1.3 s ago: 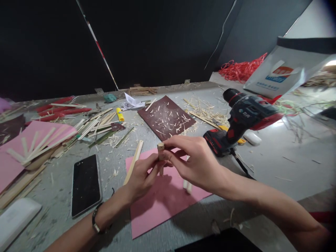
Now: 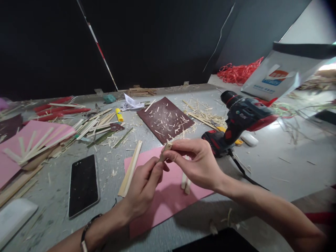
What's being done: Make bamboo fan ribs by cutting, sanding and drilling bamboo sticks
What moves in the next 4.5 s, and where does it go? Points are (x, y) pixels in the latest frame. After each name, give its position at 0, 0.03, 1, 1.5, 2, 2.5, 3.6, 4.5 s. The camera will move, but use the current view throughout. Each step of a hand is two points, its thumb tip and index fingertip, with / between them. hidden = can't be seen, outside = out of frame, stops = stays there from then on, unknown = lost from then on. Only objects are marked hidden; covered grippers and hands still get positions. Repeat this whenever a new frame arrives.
small stack of bamboo strips: (163, 155) (163, 155) (159, 151) (156, 150) (157, 153) (158, 153) (159, 157) (160, 160)
black and red cordless drill: (240, 119) (240, 119) (225, 167) (217, 193) (208, 194) (208, 193) (210, 199) (213, 202)
left hand: (161, 164)/(166, 173) (162, 164)/(166, 174) (159, 156)/(157, 169) (155, 154)/(152, 166) (157, 156)/(154, 167) (158, 157)/(154, 169) (157, 161)/(154, 173) (160, 165)/(157, 174)

